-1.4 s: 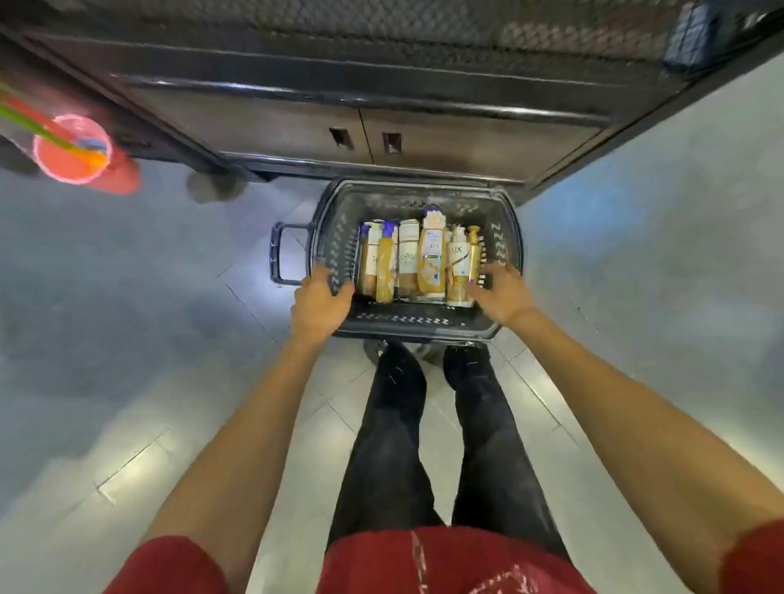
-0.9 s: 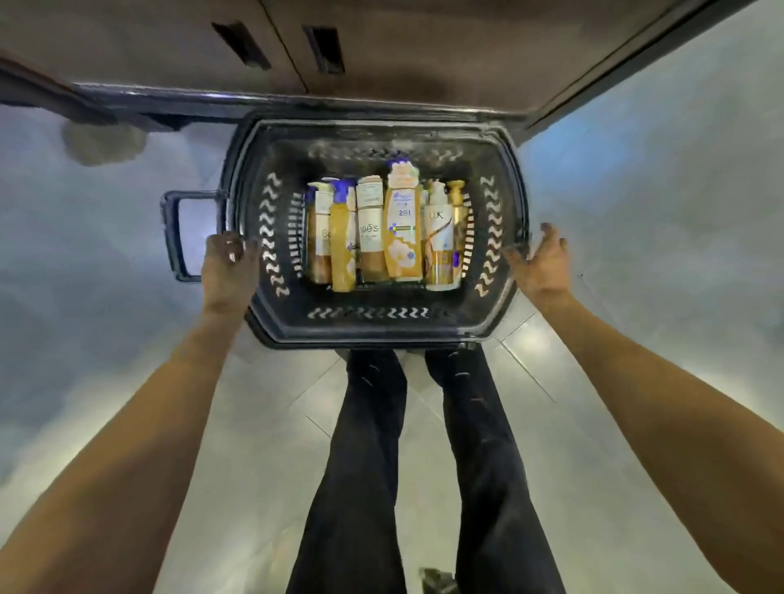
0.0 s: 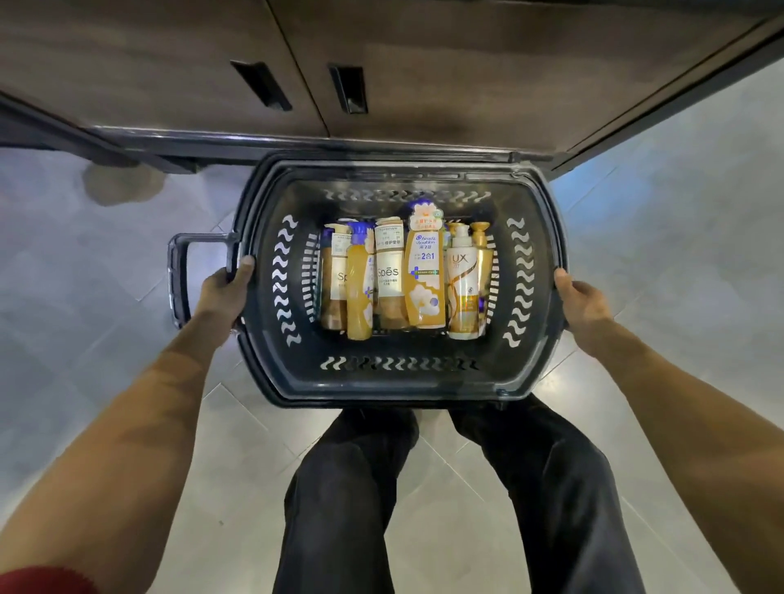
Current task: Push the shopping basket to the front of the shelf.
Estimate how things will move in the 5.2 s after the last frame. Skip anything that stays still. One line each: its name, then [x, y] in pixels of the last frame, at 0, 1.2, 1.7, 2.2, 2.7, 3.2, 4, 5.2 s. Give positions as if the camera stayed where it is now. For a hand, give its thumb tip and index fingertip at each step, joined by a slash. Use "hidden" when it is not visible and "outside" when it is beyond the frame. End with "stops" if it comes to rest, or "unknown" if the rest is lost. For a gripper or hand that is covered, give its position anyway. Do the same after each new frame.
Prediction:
black shopping basket: [399, 279] [227, 583] outside outside outside hidden hidden outside
yellow 2-in-1 shampoo bottle: [425, 269] [232, 517] outside outside outside hidden hidden outside
yellow 2-in-1 shampoo bottle: [359, 285] outside outside outside outside outside outside outside
brown Spes shampoo bottle: [391, 273] [190, 578] outside outside outside hidden hidden outside
brown Spes shampoo bottle: [337, 278] outside outside outside outside outside outside outside
left hand: [249, 255]/[250, 282] outside outside outside outside unknown
right hand: [557, 269]/[549, 291] [382, 292]/[435, 307] outside outside unknown

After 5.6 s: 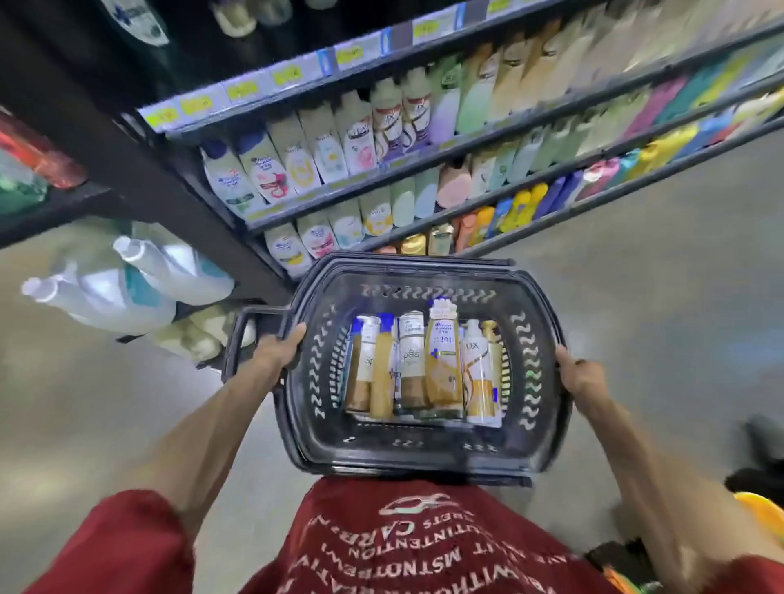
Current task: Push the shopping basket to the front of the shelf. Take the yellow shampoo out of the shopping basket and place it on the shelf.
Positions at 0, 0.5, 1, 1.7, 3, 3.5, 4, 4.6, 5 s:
black shopping basket: [421, 370] [422, 334] [428, 322] [410, 314] stops
yellow 2-in-1 shampoo bottle: [443, 358] [438, 317] [442, 306] [424, 301] [423, 305] [423, 305] [423, 305] [423, 307] [434, 304]
yellow 2-in-1 shampoo bottle: [383, 370] [389, 340] [405, 331] [397, 322] [395, 326] stops
brown Spes shampoo bottle: [413, 360] [412, 332] [419, 322] [408, 315] stops
brown Spes shampoo bottle: [361, 365] [369, 345] [385, 339] [382, 332] stops
left hand: [306, 324]/[290, 351] [311, 311]/[308, 340] [338, 319]/[334, 349] [343, 321]/[342, 344] [363, 323]/[351, 325] [391, 311]/[378, 309] [395, 319]/[382, 318] [403, 324]/[387, 328] [401, 329]/[389, 328]
right hand: [557, 350]/[560, 386] [527, 284]/[541, 308] [513, 262]/[528, 288] [476, 266]/[486, 282] [467, 278]/[470, 273] [451, 292]/[452, 284] [420, 305]/[429, 296] [415, 306]/[422, 307] [424, 304]/[433, 302]

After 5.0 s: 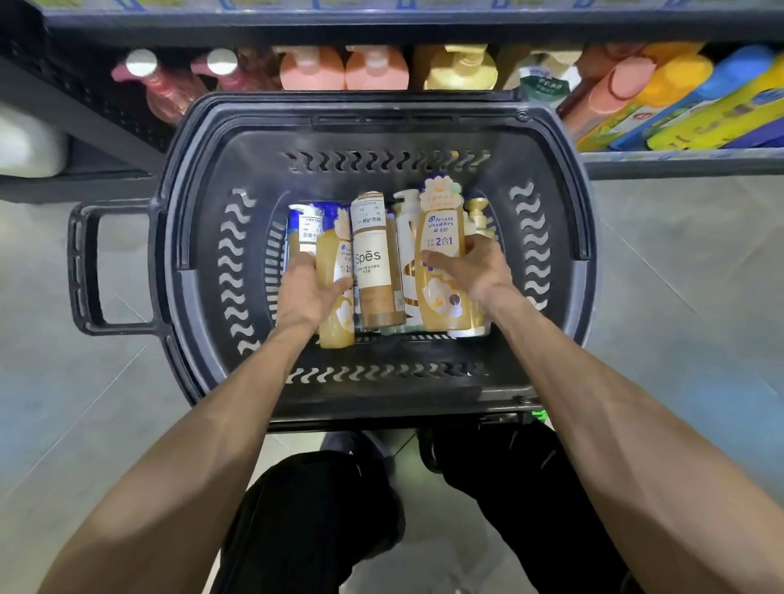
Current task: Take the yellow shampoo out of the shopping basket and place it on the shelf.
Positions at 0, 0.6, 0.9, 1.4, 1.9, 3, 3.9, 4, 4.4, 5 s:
yellow 2-in-1 shampoo bottle: [442, 260] [453, 262] [483, 223] hidden hidden hidden hidden hidden hidden hidden
yellow 2-in-1 shampoo bottle: [336, 280] [287, 276] [9, 270] hidden hidden hidden hidden hidden hidden hidden
left hand: [348, 278]/[326, 266] [302, 270]/[273, 257] outside/[32, 193] unknown
right hand: [419, 250]/[442, 252] [426, 258]/[449, 237] [422, 136]/[440, 176] unknown

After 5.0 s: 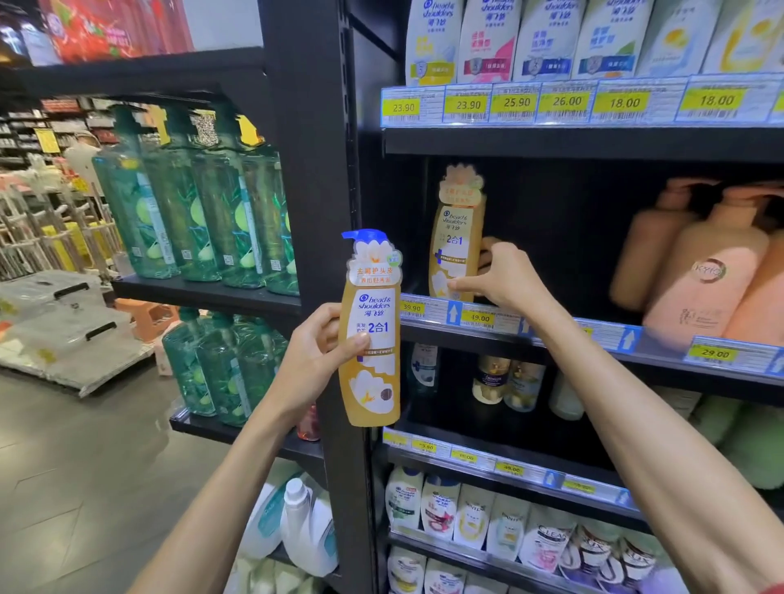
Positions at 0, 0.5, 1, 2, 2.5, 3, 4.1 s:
yellow 2-in-1 shampoo bottle: [456, 241] [429, 238] [433, 236] stops
yellow 2-in-1 shampoo bottle: [370, 336] [363, 335] [365, 335] [435, 348] [455, 346] [504, 251] [434, 241]
left hand: [368, 331]/[362, 314] [359, 330]/[356, 313] [361, 329]/[358, 312] [433, 340]/[427, 324] [452, 342]/[444, 324] [364, 293]/[363, 271] [360, 293]/[335, 252]
right hand: [446, 284]/[464, 254] [431, 276]/[443, 248] [433, 270]/[443, 245] [443, 304]/[448, 291] [460, 317]/[465, 297] [525, 234]/[538, 231] [429, 218]/[454, 204]

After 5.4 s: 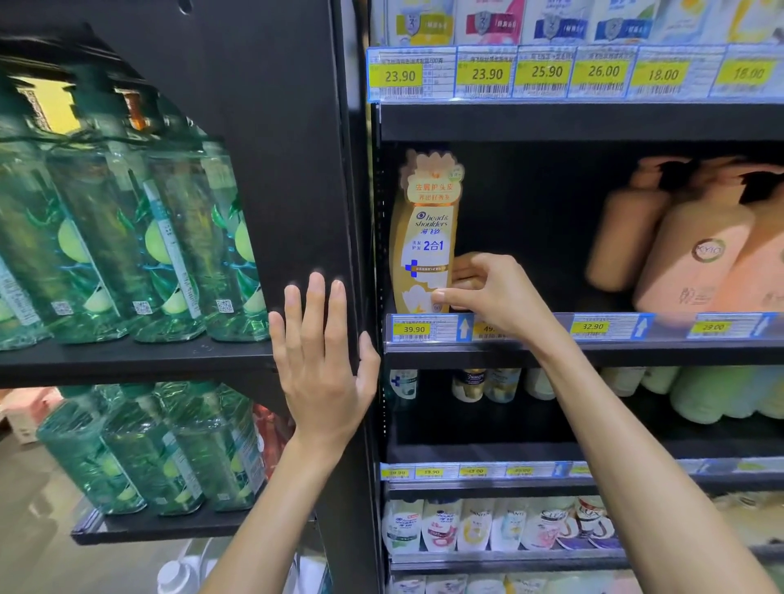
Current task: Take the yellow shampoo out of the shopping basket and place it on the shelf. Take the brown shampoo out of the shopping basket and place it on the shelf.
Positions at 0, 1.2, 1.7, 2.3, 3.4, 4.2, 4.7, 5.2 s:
left hand: [355, 326]/[325, 284] [375, 339]/[335, 290] [503, 453]/[472, 383] [619, 580]/[579, 509] outside outside outside outside
right hand: [431, 294]/[441, 270] [477, 320]/[480, 286] [631, 449]/[614, 387] outside/[693, 525] outside outside outside outside

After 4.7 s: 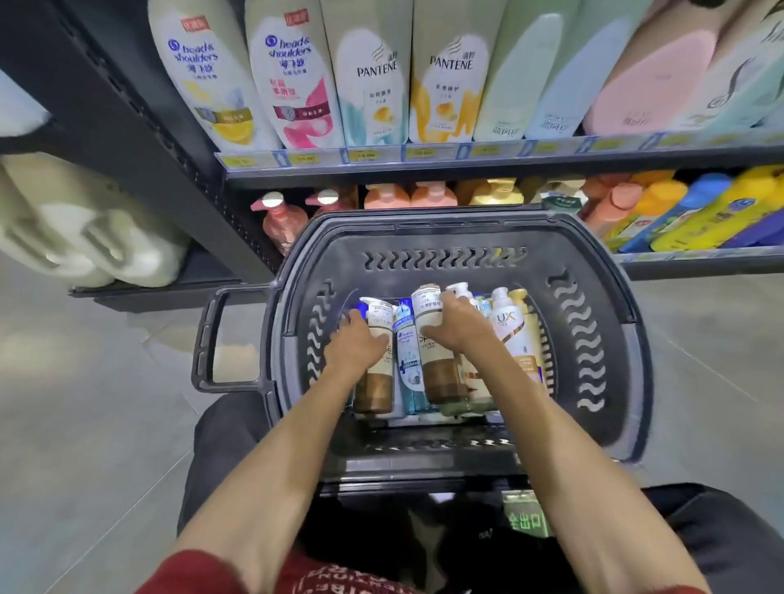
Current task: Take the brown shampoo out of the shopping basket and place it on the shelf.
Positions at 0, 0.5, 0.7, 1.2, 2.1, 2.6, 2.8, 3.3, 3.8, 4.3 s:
brown Spes shampoo bottle: [436, 344] [436, 345] [437, 348] [437, 358] [534, 231] hidden hidden hidden hidden hidden
brown Spes shampoo bottle: [375, 356] [377, 358] [376, 359] [373, 361] [245, 127] hidden hidden hidden hidden hidden
left hand: [386, 336]/[354, 313] [403, 351]/[353, 325] [399, 353]/[356, 328] [393, 350]/[350, 322] [368, 241]/[310, 165] unknown
right hand: [425, 329]/[444, 302] [405, 329]/[445, 297] [407, 330]/[445, 294] [414, 345]/[439, 316] [474, 193]/[511, 153] unknown

